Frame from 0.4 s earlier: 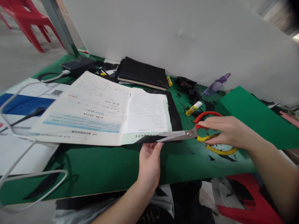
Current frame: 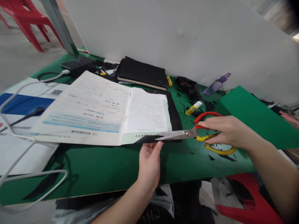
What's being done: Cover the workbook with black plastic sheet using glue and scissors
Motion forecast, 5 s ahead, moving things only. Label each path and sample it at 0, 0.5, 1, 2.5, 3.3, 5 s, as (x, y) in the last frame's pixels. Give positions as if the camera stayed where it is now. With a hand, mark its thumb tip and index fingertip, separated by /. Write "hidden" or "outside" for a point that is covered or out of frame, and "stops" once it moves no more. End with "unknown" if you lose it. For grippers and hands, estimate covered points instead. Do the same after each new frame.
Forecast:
red and yellow scissors: (196, 133) (195, 133) (196, 134) (201, 103) (194, 105) (186, 107)
right hand: (204, 138)/(199, 127) (203, 139)/(198, 128) (203, 139)/(199, 129) (195, 113)/(202, 105) (188, 110)/(196, 107) (182, 114)/(188, 109)

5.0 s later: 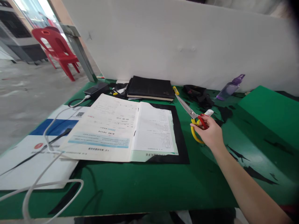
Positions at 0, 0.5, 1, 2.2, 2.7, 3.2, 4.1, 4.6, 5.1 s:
red and yellow scissors: (195, 118) (194, 117) (193, 118) (187, 126) stops
yellow glue stick with white tip: (206, 115) (206, 115) (206, 115) (206, 115) (206, 115) (205, 117) (165, 131) (155, 146) (160, 144)
right hand: (192, 125)/(198, 119) (191, 125)/(198, 120) (191, 126)/(198, 120) (189, 131)/(192, 127) (216, 118)/(217, 122) (201, 120)/(199, 116) (160, 136)/(161, 134) (150, 152)/(159, 151) (155, 149)/(159, 148)

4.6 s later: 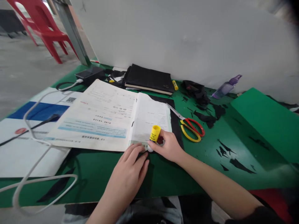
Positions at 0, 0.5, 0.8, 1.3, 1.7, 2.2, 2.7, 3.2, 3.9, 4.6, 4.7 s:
yellow glue stick with white tip: (154, 137) (159, 135) (162, 130) (155, 140) (157, 155) (158, 157) (179, 133) (166, 126) (165, 126) (189, 114) (192, 114)
left hand: (147, 160)/(151, 155) (147, 160)/(151, 149) (148, 162)/(152, 152) (146, 161)/(150, 151) (147, 161)/(148, 152) (147, 160)/(149, 153) (157, 174)/(159, 161) (163, 185)/(159, 156) (156, 174)/(153, 150) (137, 158)/(143, 142) (135, 157)/(142, 142)
right hand: (149, 142)/(157, 142) (153, 139)/(157, 139) (156, 134)/(157, 131) (150, 148)/(152, 145) (151, 158)/(149, 153) (156, 158)/(157, 153) (169, 134)/(170, 127) (162, 128)/(160, 126) (162, 126)/(160, 126) (187, 117)/(186, 111) (186, 118)/(188, 112)

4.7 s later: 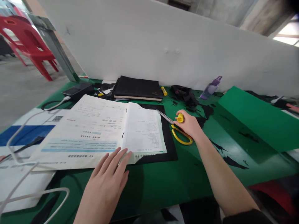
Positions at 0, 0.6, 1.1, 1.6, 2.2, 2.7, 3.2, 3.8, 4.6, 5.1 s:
workbook with black plastic cover: (116, 132) (116, 132) (116, 132) (116, 132) (139, 136) (161, 136) (149, 139) (137, 142) (138, 137) (138, 137)
red and yellow scissors: (175, 125) (177, 124) (186, 119) stops
yellow glue stick with white tip: (180, 118) (184, 120) (181, 115) (177, 118) (197, 108) (190, 115) (181, 123) (167, 124) (172, 120) (173, 122)
left hand: (125, 170)/(131, 154) (124, 164)/(132, 148) (126, 165)/(131, 150) (132, 169)/(133, 150) (156, 181)/(161, 156) (135, 175)/(135, 152) (97, 174)/(96, 154) (115, 184)/(115, 161) (125, 174)/(124, 154) (110, 151)/(94, 136)
right hand: (176, 122)/(177, 116) (178, 127)/(182, 121) (180, 119)/(177, 111) (169, 120)/(172, 114) (186, 112)/(189, 106) unknown

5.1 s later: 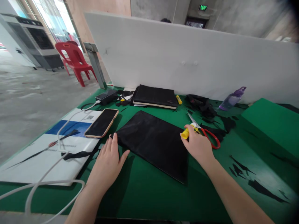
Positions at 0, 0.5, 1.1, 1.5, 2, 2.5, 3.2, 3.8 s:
workbook with black plastic cover: (153, 142) (154, 134) (156, 136) (155, 140) (155, 140) (152, 139) (151, 135) (151, 135)
yellow glue stick with white tip: (188, 131) (180, 132) (165, 151) (170, 151) (177, 140) (183, 134) (176, 141) (175, 143)
left hand: (128, 150)/(116, 135) (126, 161)/(125, 157) (138, 170)/(138, 156) (138, 174)/(141, 163) (136, 174)/(139, 156) (142, 178)/(147, 159) (110, 144)/(113, 137) (113, 140)/(114, 134)
right hand: (184, 135)/(187, 129) (173, 140)/(174, 128) (162, 162)/(158, 154) (167, 162)/(162, 154) (175, 155)/(171, 142) (184, 141)/(177, 134) (172, 146)/(168, 140) (172, 147)/(166, 140)

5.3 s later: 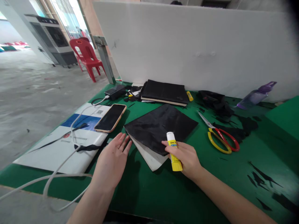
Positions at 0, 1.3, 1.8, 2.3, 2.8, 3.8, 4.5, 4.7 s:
workbook with black plastic cover: (160, 133) (160, 134) (160, 132) (160, 134) (162, 135) (178, 136) (184, 136) (184, 135)
yellow glue stick with white tip: (174, 152) (170, 164) (181, 151) (203, 135) (215, 124) (222, 129) stops
left hand: (122, 141)/(122, 131) (125, 138)/(131, 132) (143, 150)/(145, 139) (136, 142)/(141, 126) (139, 143)/(138, 126) (166, 160)/(156, 145) (182, 158)/(169, 146) (173, 144)/(166, 137)
right hand: (171, 153)/(164, 151) (165, 162)/(160, 163) (167, 150)/(169, 146) (184, 145)/(189, 127) (215, 130)/(212, 118) (198, 132)/(202, 136) (218, 126)/(194, 118) (192, 144)/(181, 125)

